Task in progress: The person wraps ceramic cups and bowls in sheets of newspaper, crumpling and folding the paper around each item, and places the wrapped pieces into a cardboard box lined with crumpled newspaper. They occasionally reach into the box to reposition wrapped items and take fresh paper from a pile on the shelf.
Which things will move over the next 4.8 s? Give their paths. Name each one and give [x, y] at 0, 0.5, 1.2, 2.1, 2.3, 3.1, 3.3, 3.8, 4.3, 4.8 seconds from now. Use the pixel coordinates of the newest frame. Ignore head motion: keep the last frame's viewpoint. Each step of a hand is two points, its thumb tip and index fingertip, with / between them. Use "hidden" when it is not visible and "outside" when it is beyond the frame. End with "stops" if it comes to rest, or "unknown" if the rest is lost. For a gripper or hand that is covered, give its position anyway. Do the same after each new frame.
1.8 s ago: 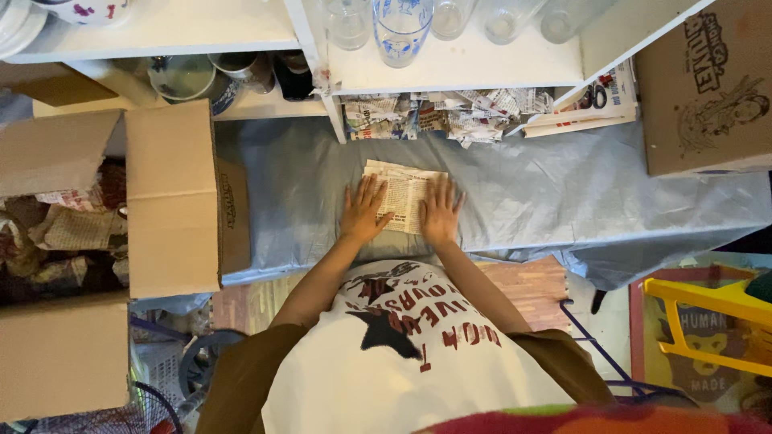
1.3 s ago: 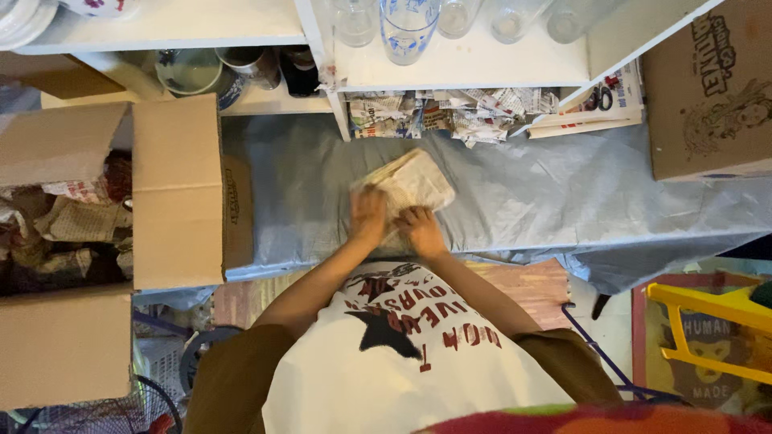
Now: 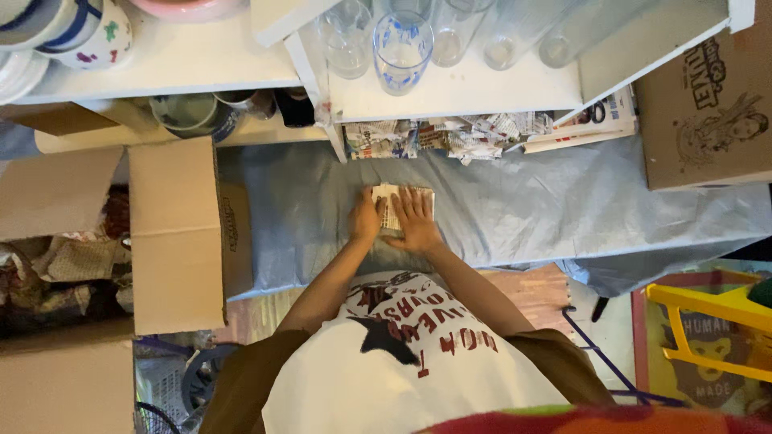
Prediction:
small folded newspaper sheet: [399, 207] [403, 172] [384, 142] hidden hidden hidden hidden hidden hidden hidden
crumpled newspaper sheet with red print: hidden hidden hidden hidden hidden [160, 247] [184, 215] [188, 222] [155, 212] [376, 190]
left hand: [385, 194]/[370, 182] [391, 128]/[377, 107] [364, 123]/[373, 117] [363, 149]/[370, 133] [365, 162]/[366, 141] [136, 264]/[122, 251] [178, 219]/[168, 191] [192, 206]/[189, 201] [196, 265]/[156, 235] [364, 228]/[345, 192]
right hand: [379, 235]/[389, 187] [406, 179]/[411, 165] [350, 90]/[349, 74] [354, 101]/[352, 80] [366, 152]/[360, 130] [165, 195]/[98, 162] [154, 178]/[73, 137] [150, 189]/[109, 154] [209, 138]/[176, 150] [399, 204]/[380, 166]

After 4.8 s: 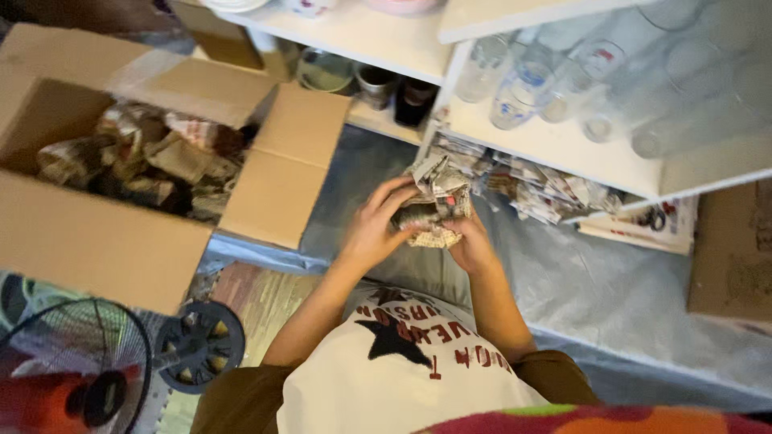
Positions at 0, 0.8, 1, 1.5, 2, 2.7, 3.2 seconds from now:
crumpled newspaper sheet with red print: [434, 205] [414, 215] [417, 213] [421, 207] [410, 219] [405, 224] [397, 224]
small white ceramic dish: hidden hidden hidden hidden hidden [416, 230] [419, 201]
left hand: [414, 231]/[411, 192] [414, 208]/[409, 215] [408, 200]/[403, 191] [425, 225]/[421, 196] [404, 241]/[403, 240] [409, 242]/[405, 222] [392, 237]/[386, 210]
right hand: [449, 225]/[443, 187] [444, 226]/[448, 226] [442, 224]/[440, 226] [416, 243]/[431, 219] [443, 237]/[458, 222] [423, 225]/[423, 200] [431, 191]/[439, 185]

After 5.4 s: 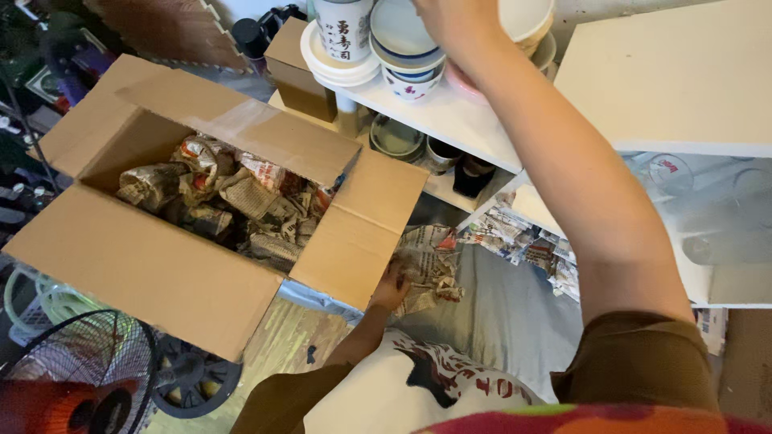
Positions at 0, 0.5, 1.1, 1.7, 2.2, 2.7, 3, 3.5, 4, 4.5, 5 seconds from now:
crumpled newspaper sheet with red print: [428, 265] [428, 266] [425, 268] [423, 271] [420, 264] [422, 266] [427, 271] [425, 265] [423, 258] [425, 246] [429, 259]
left hand: [410, 274]/[405, 255] [410, 274]/[404, 254] [409, 278]/[402, 255] [403, 289]/[412, 266] [396, 294]/[403, 271] [380, 309]/[389, 282] [395, 259]/[385, 260] [394, 289]/[370, 266] [414, 262]/[417, 256] [423, 248]/[412, 238] [426, 257]/[419, 239]

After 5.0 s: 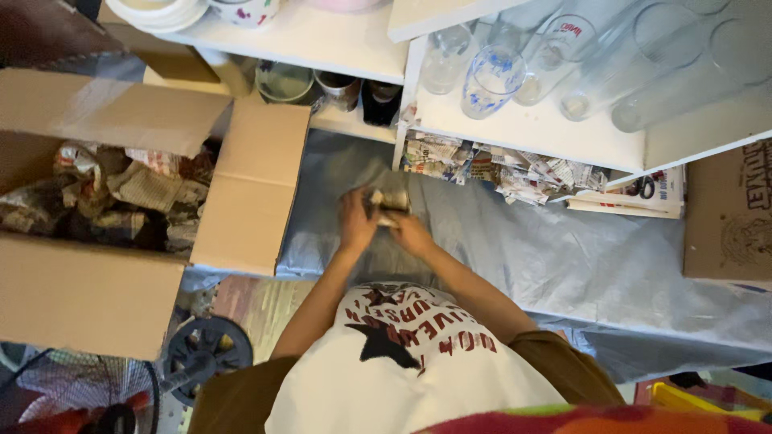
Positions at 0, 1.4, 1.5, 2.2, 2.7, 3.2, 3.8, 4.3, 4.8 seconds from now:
crumpled newspaper sheet with red print: [388, 203] [426, 159] [426, 160] hidden hidden hidden hidden hidden hidden
large crumpled newspaper sheet: [147, 188] [147, 188] [147, 188] [147, 188] [147, 188] [179, 175] [152, 185] [322, 176] [429, 206]
left hand: [383, 202]/[372, 186] [415, 181]/[426, 176] [419, 184]/[430, 178] [341, 263]/[348, 247] [163, 182]/[147, 182] [194, 164]/[162, 158] [136, 165]/[99, 146] [368, 233]/[371, 208] [419, 215]/[409, 190]
right hand: [388, 223]/[384, 208] [405, 130]/[409, 116] [406, 126]/[410, 111] [437, 164]/[447, 149] [257, 186]/[229, 175] [233, 173]/[192, 136] [239, 174]/[214, 135] [353, 199]/[344, 157] [445, 213]/[425, 200]

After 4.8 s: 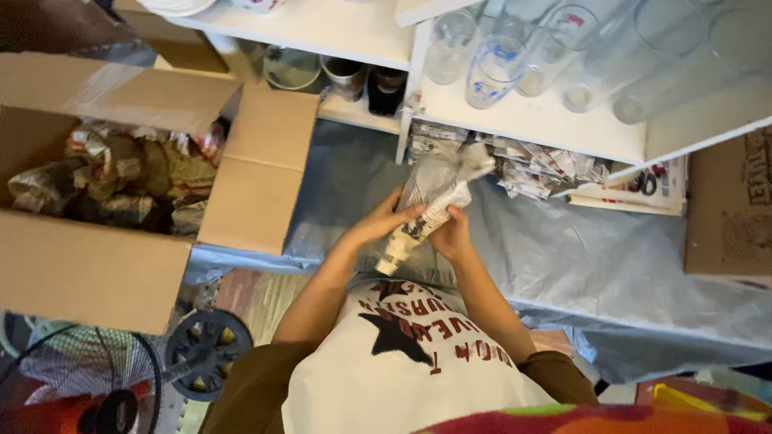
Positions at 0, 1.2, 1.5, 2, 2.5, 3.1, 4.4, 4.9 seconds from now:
large crumpled newspaper sheet: [432, 199] [410, 223] [415, 210] [409, 222] [426, 225] [426, 228] [411, 216] [412, 217]
teal mug: hidden hidden hidden hidden hidden [412, 226] outside [356, 9]
left hand: [421, 208]/[412, 184] [414, 208]/[412, 198] [400, 206]/[385, 178] [386, 191]/[377, 188] [391, 196]/[387, 191] [366, 189]/[370, 197] [348, 199]/[338, 194] [348, 200]/[339, 197]
right hand: [447, 207]/[428, 194] [440, 208]/[421, 197] [419, 228]/[454, 192] [438, 214]/[472, 197] [414, 225]/[416, 212] [435, 217]/[430, 226] outside unknown

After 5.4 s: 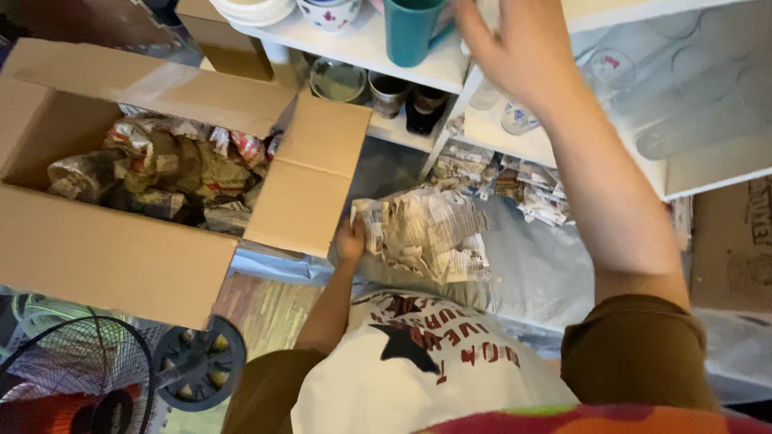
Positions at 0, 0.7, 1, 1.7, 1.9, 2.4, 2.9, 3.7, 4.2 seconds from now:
large crumpled newspaper sheet: [422, 233] [457, 225] [438, 242] [439, 236] [431, 232] [433, 235] [427, 235] [420, 232] [408, 231]
left hand: [362, 208]/[356, 212] [409, 232]/[409, 211] [440, 237]/[436, 238] [402, 248]/[401, 228] [395, 223]/[388, 231] [394, 244]/[385, 232] [386, 267]/[369, 236] [418, 258]/[416, 231] [402, 240]/[402, 223]
right hand: [478, 44]/[492, 12] [425, 274]/[424, 264] [429, 292]/[420, 283] [464, 248]/[459, 245] [460, 254]/[461, 248] [401, 270]/[407, 235] [407, 253]/[415, 223] [454, 254]/[471, 246] [408, 269]/[389, 250]

